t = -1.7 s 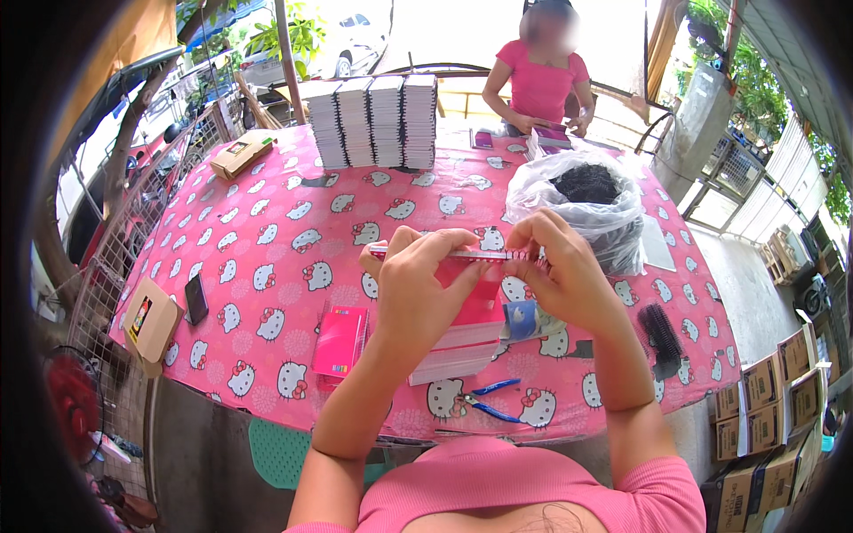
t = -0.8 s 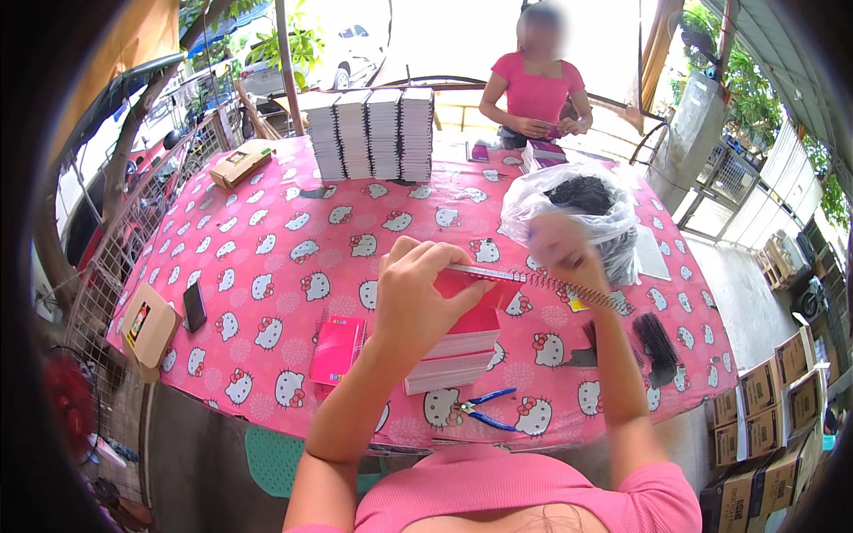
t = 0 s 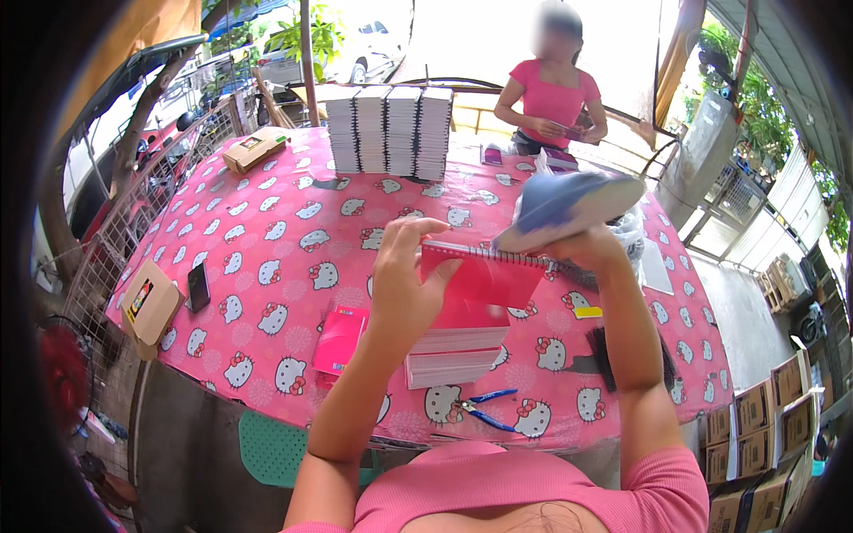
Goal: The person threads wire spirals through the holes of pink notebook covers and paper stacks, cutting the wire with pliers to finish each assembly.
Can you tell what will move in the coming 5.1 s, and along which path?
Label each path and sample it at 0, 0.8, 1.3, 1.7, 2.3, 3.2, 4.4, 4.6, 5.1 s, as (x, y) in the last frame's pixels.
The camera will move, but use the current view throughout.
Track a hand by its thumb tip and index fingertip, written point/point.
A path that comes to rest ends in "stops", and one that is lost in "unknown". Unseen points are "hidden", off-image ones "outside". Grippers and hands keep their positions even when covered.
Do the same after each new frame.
blue slide sandal: (566, 211) (536, 319) (534, 319) (534, 319) (534, 319) (534, 319) (534, 319) (534, 319) (563, 257)
blue-handled pliers: (485, 408) (485, 408) (510, 375) (488, 373) (495, 404) stops
pink notebook: (485, 273) (448, 279) (455, 294) (452, 294) (345, 336) stops
pink notebook: (469, 312) (469, 312) (469, 312) (469, 312) (469, 312) (462, 284) (481, 282) stops
black wire spiral: (504, 257) (471, 260) (484, 297) (488, 298) hidden hidden hidden hidden hidden
black wire spiral: hidden hidden hidden hidden hidden (581, 310) (527, 280) (564, 300) (546, 292)
left hand: (458, 260)/(442, 226) (452, 275)/(440, 260) (465, 342)/(459, 334) (462, 332)/(461, 328) (359, 291)/(359, 279) (464, 258)/(460, 249) (483, 282)/(483, 264) (484, 284)/(477, 262) (496, 286)/(478, 268)
right hand: (534, 249)/(514, 216) (527, 349)/(542, 325) (501, 391)/(514, 354) (508, 373)/(488, 366) (586, 352)/(615, 332) (576, 310)/(575, 300) (521, 279)/(520, 262) (540, 313)/(549, 289) (556, 269)/(542, 242)

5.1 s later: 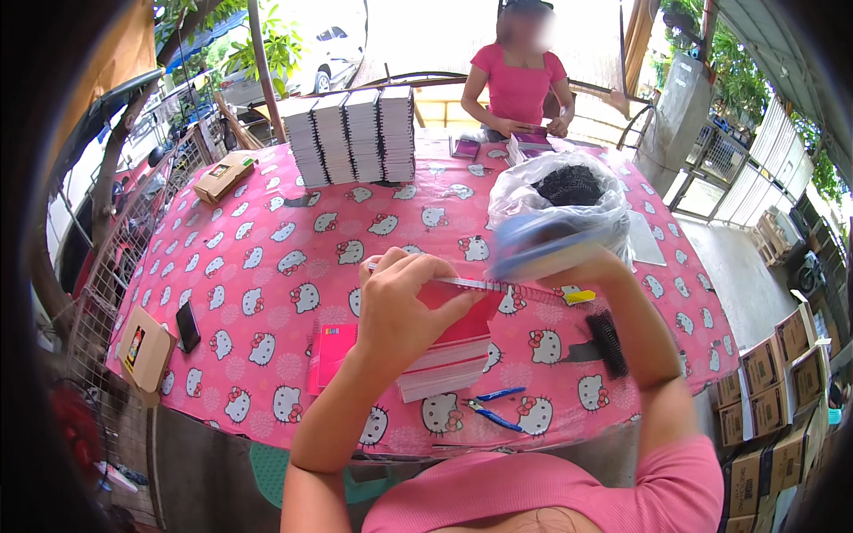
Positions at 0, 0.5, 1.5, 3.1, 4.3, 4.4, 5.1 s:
blue slide sandal: (546, 249) (500, 234) (520, 266) (526, 335) stops
pink notebook: (460, 297) (463, 290) (443, 283) (327, 358) stops
pink notebook: hidden hidden (432, 320) (432, 320) (458, 309) stops
black wire spiral: (530, 292) (524, 283) (455, 256) (353, 345) hidden hidden hidden
black wire spiral: hidden hidden hidden hidden (546, 294) (546, 284) (526, 286)
left hand: (473, 296)/(451, 280) (465, 288)/(443, 251) (398, 286)/(391, 268) (298, 356)/(297, 366) (464, 293)/(453, 288) (471, 289)/(460, 280) (468, 301)/(462, 280)
right hand: (538, 266)/(521, 239) (525, 248)/(503, 215) (522, 284)/(523, 259) (489, 418)/(498, 391) (535, 295)/(533, 272) (532, 290)/(529, 268) (511, 301)/(502, 283)

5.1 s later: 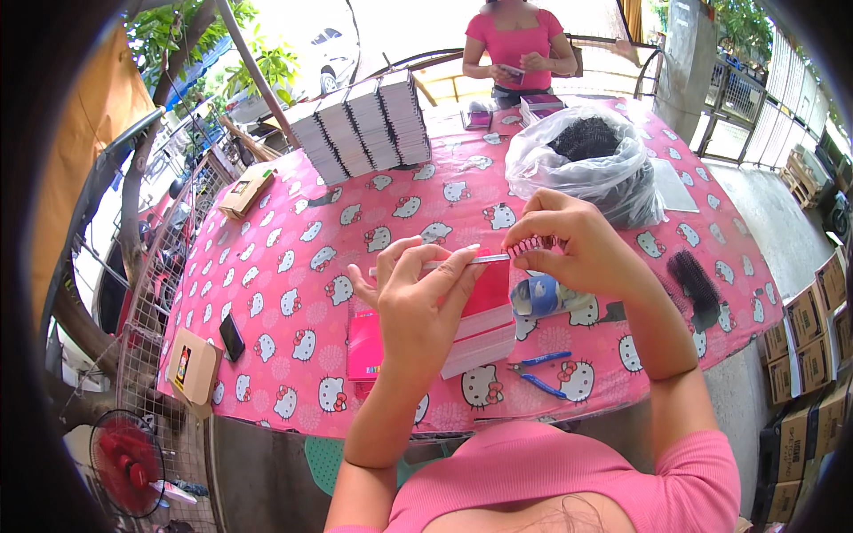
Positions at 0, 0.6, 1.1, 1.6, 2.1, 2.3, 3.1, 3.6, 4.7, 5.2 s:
blue slide sandal: (549, 294) (549, 294) (549, 294) (549, 294) (553, 283) (571, 185) (499, 186) (544, 226) (552, 289) (552, 289)
blue-handled pliers: (537, 370) (537, 370) (537, 370) (537, 370) (537, 370) (537, 370) (537, 370) (537, 370) (502, 363) (559, 392)
pink notebook: (473, 276) (470, 275) (469, 274) (466, 276) (462, 285) (469, 281) (464, 281) (451, 270) (438, 290) (314, 334)
black wire spiral: (536, 245) (533, 249) (518, 250) (517, 250) (574, 254) (573, 259) (518, 251) (466, 240) (472, 287) (317, 326)
left hand: (477, 268)/(468, 248) (474, 264)/(459, 246) (472, 266)/(462, 248) (473, 267)/(462, 247) (472, 276)/(448, 259) (476, 268)/(454, 250) (418, 271)/(397, 246) (419, 273)/(400, 253) (449, 329)/(444, 330) (281, 286)/(283, 289)
right hand: (523, 263)/(510, 245) (512, 258)/(503, 231) (514, 253)/(515, 235) (500, 256)/(505, 245) (568, 311)/(572, 274) (558, 234)/(553, 206) (508, 218)/(470, 185) (561, 238)/(557, 217) (515, 368)/(502, 364) (535, 415)/(525, 387)

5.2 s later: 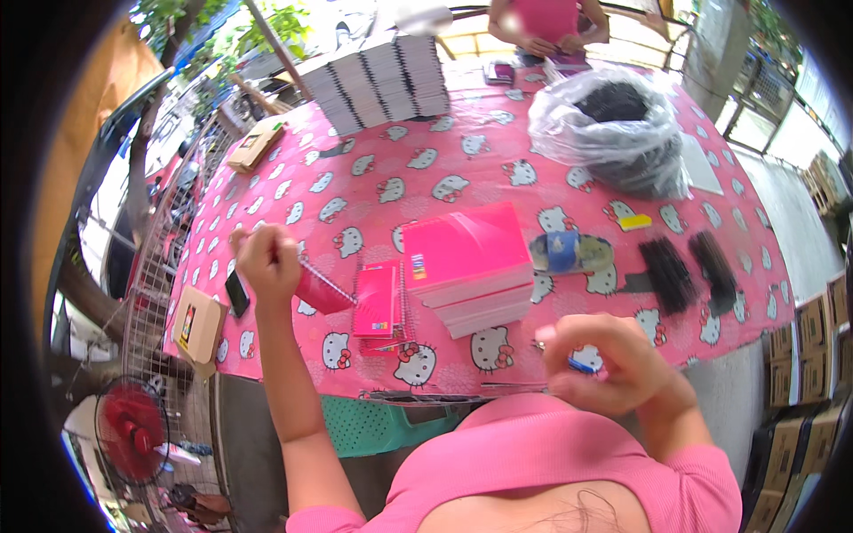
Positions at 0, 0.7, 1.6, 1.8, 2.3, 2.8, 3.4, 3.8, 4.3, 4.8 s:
blue slide sandal: (572, 253) (572, 253) (572, 253) (572, 253) (572, 253) (572, 253) (572, 253) (572, 253) (572, 253) (573, 234)
blue-handled pliers: (576, 364) (567, 346) stops
pink notebook: (320, 286) (383, 317) (385, 309) (387, 308) (365, 295) stops
pink notebook: (465, 245) (465, 245) (465, 245) (465, 245) (465, 245) (485, 219) (486, 224) (488, 221) (484, 226) (494, 226)
black wire spiral: hidden hidden hidden hidden hidden (654, 221) (537, 196) (542, 195) (513, 201) (596, 217)
left hand: (286, 235)/(288, 238) (391, 282)/(386, 258) (400, 280)/(397, 257) (399, 275)/(395, 251) (483, 201)/(481, 185) (493, 205)/(487, 187) (501, 203)/(487, 191) (481, 207)/(470, 188) (478, 214)/(467, 190) (496, 212)/(477, 192)
right hand: (555, 391)/(548, 359) outside (477, 522)/(500, 515) (565, 474)/(580, 464) (655, 267)/(669, 258) (642, 219)/(645, 204) (542, 200)/(529, 180) (523, 204)/(522, 189) (524, 191)/(525, 177) (584, 261)/(589, 229)

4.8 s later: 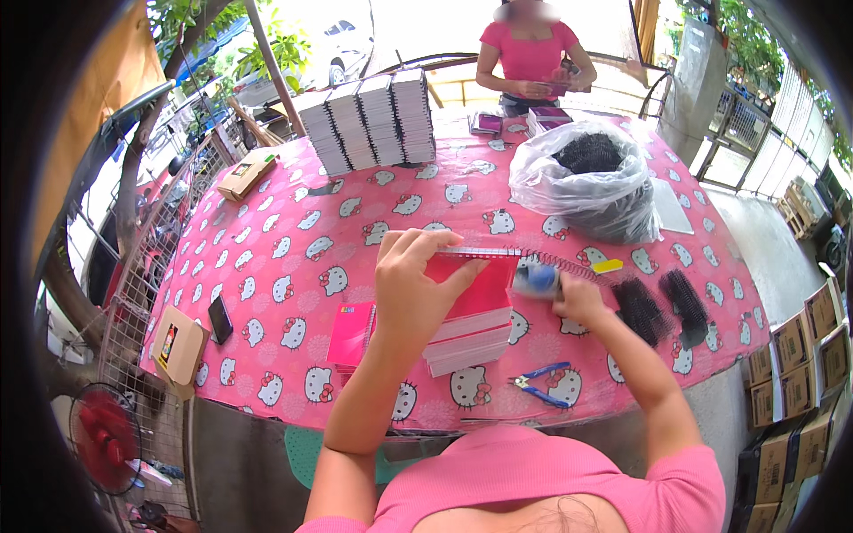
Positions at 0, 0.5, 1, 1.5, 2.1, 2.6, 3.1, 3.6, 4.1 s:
blue slide sandal: (541, 280) (551, 192) (453, 197) (542, 285) (531, 293) stops
blue-handled pliers: (540, 382) (540, 382) (540, 382) (540, 382) (517, 345) (501, 365) (525, 378) stops
pink notebook: (469, 272) (474, 268) (462, 265) (432, 267) (441, 279) (382, 283) (340, 337) stops
pink notebook: hidden hidden (450, 301) (450, 301) (450, 301) (450, 301) (450, 301) (445, 281) (464, 280)
black wire spiral: (560, 263) (533, 250) (488, 238) (472, 230) (473, 276) (360, 256) (361, 338) stops
left hand: (470, 260)/(455, 242) (479, 254)/(455, 228) (416, 260)/(397, 232) (438, 265)/(422, 254) (463, 315)/(453, 310) (334, 306)/(331, 327) (343, 279)/(338, 275) (458, 251)/(452, 248) (468, 263)/(460, 252)
right hand: (552, 304)/(557, 275) (545, 218)/(519, 185) (493, 213)/(462, 179) (560, 303)/(560, 275) (508, 356)/(519, 315) (501, 383)/(502, 354) (622, 301)/(640, 294) (640, 277)/(653, 270) (615, 263)/(612, 254)

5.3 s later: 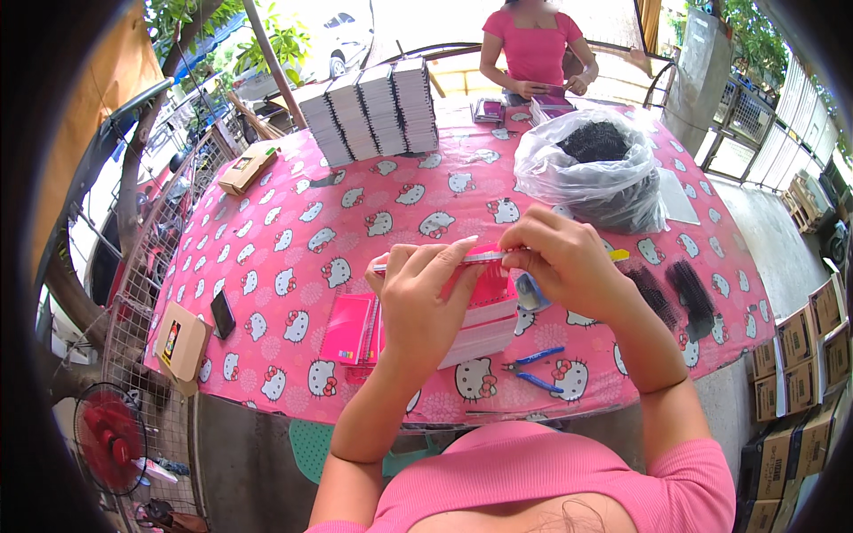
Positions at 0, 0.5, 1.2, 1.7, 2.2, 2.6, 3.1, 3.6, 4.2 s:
blue slide sandal: (530, 292) (530, 292) (557, 260) (522, 200) (481, 179) (550, 259) (548, 270) stops
blue-handled pliers: (533, 368) (533, 368) (533, 368) (533, 368) (533, 368) (533, 368) (534, 357) (549, 358) (522, 349)
pink notebook: (460, 266) (458, 262) (458, 271) (469, 265) (459, 256) (428, 255) (440, 261) (444, 264) (454, 271)
black wire spiral: (513, 255) (509, 256) (567, 261) (521, 243) (487, 241) (470, 229) (473, 261) (471, 270) (482, 275)
left hand: (475, 270)/(470, 241) (473, 274)/(467, 247) (486, 270)/(464, 250) (491, 257)/(461, 220) (426, 265)/(409, 235) (434, 261)/(416, 245) (470, 316)/(458, 306) (467, 321)/(457, 313) (477, 330)/(470, 324)
right hand: (505, 263)/(514, 242) (493, 264)/(510, 251) (563, 270)/(566, 249) (552, 207)/(536, 185) (508, 203)/(485, 174) (570, 278)/(571, 254) (544, 358)/(548, 338) (548, 373)/(562, 341) (514, 369)/(527, 324)

